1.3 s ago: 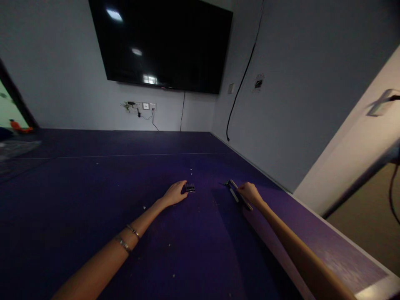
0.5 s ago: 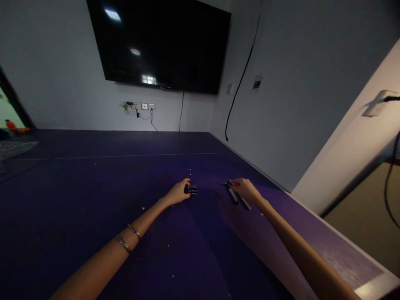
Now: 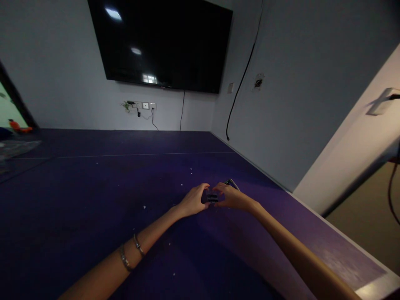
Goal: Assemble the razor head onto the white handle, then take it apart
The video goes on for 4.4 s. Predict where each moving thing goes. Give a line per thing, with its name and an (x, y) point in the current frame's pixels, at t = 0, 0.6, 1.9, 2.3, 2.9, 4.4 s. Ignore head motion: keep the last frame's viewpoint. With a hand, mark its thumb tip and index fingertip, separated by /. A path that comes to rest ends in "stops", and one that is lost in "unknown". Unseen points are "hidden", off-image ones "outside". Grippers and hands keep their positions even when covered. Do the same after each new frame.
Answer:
razor blade cartridge pack: (212, 198) (249, 190) (245, 190) stops
black and silver razor: (227, 182) (227, 182) (227, 182) (227, 182) (227, 182) (231, 193)
left hand: (209, 205)/(210, 186) (192, 197)/(193, 186) (170, 194)/(171, 186) (150, 194)/(152, 187) (147, 193)/(145, 187) (146, 193)/(145, 187)
right hand: (215, 207)/(210, 192) (254, 194)/(245, 185) (230, 182)/(225, 177) (203, 186)/(201, 181) (199, 190)/(200, 183) (235, 195)/(235, 197)

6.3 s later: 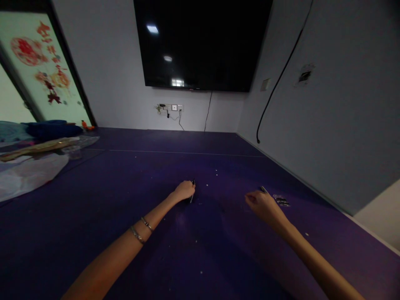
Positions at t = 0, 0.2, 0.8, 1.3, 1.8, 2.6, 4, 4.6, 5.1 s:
razor blade cartridge pack: (281, 201) (281, 201) (281, 201) (281, 201) (281, 201) (281, 201) (283, 200) (237, 193) (217, 190)
long white handle (toothbrush): (267, 194) (267, 194) (267, 194) (276, 205) (241, 197) (209, 197) stops
left hand: (194, 185)/(193, 191) (196, 187)/(194, 191) (197, 192)/(191, 197) (196, 197)/(191, 200) (198, 196)/(193, 201) (197, 197)/(193, 201) (181, 188)/(179, 185) stops
right hand: (246, 197)/(246, 202) (251, 200)/(250, 206) (270, 200)/(274, 205) (275, 207)/(280, 214) (240, 198)/(244, 207) (208, 199)/(211, 203) (280, 203)/(278, 194) (234, 195)/(235, 187) (213, 195)/(216, 185)

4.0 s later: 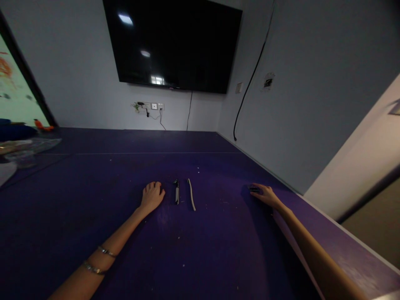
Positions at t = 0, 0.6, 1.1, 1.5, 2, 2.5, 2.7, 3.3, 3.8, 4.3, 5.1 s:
razor blade cartridge pack: (254, 189) (216, 187) (198, 187) stops
left hand: (163, 189)/(161, 187) (162, 190)/(161, 187) (163, 190)/(161, 188) (163, 191)/(162, 188) (163, 191)/(162, 188) (163, 191)/(162, 188) (163, 191)/(162, 188) (163, 191)/(162, 188) (163, 191)/(162, 188) (155, 185)/(153, 183) (151, 186)/(149, 182)
right hand: (252, 192)/(251, 185) (214, 191)/(215, 182) (195, 192)/(197, 182) (196, 192)/(198, 182) (196, 192)/(198, 182) (190, 194)/(194, 199) (189, 196)/(193, 200) (188, 196)/(191, 200) (193, 188)/(196, 194) (221, 186)/(219, 181) (223, 187)/(221, 183)

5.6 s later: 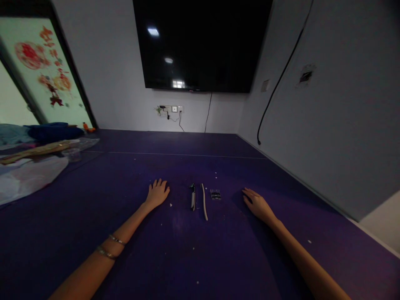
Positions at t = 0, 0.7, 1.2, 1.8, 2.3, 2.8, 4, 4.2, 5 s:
black and silver razor: (193, 197) (193, 197) (194, 199) (188, 188) (182, 188) (179, 190) (192, 187) (191, 188) (195, 190)
left hand: (168, 187)/(166, 182) (168, 186)/(167, 182) (198, 192)/(193, 195) (190, 178)/(190, 185) (184, 180)/(186, 186) (183, 182)/(183, 188) (197, 182)/(194, 182) (197, 184)/(192, 183) (200, 188)/(194, 186)
right hand: (244, 197)/(241, 191) (244, 198)/(241, 192) (244, 198)/(241, 192) (244, 198)/(241, 192) (244, 198)/(242, 192) (244, 198)/(242, 192) (244, 198)/(241, 192) (245, 197)/(242, 191) (204, 202)/(209, 209)

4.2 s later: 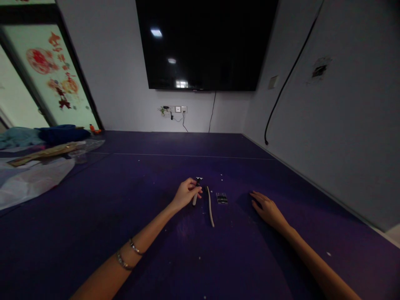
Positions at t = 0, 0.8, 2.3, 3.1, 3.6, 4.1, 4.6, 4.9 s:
black and silver razor: (196, 191) (200, 194) (204, 193) (207, 194) stops
long white handle (toothbrush): (210, 207) (210, 205) (231, 190) stops
left hand: (202, 187)/(197, 186) (206, 192)/(200, 189) (211, 196)/(205, 194) (213, 198)/(207, 195) stops
right hand: (253, 201)/(249, 194) (210, 206)/(215, 213) (237, 191)/(233, 190) stops

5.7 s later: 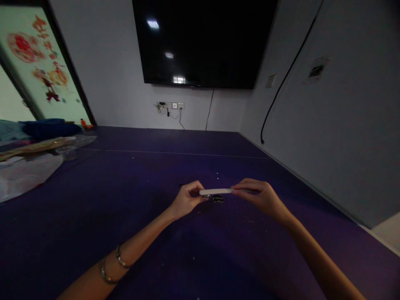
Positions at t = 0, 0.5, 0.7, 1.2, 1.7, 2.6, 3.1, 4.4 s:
black and silver razor: (205, 197) (205, 192) (204, 196) (204, 194) (204, 194) (200, 196) (195, 188) (198, 185)
long white handle (toothbrush): (227, 191) (226, 193) (230, 191) (230, 193) (235, 190) (237, 178) (224, 186) (216, 212)
left hand: (210, 198)/(204, 196) (210, 199)/(205, 196) (210, 199)/(205, 196) (210, 198)/(205, 195) (211, 198)/(205, 195) (208, 193)/(202, 191) (196, 180)/(202, 186) (200, 184)/(202, 188)
right hand: (234, 191)/(230, 190) (235, 193)/(230, 191) (236, 192)/(232, 191) (237, 193)/(232, 192) (239, 192)/(235, 191) (242, 183)/(235, 179) (225, 193)/(220, 192) (218, 217)/(212, 210)

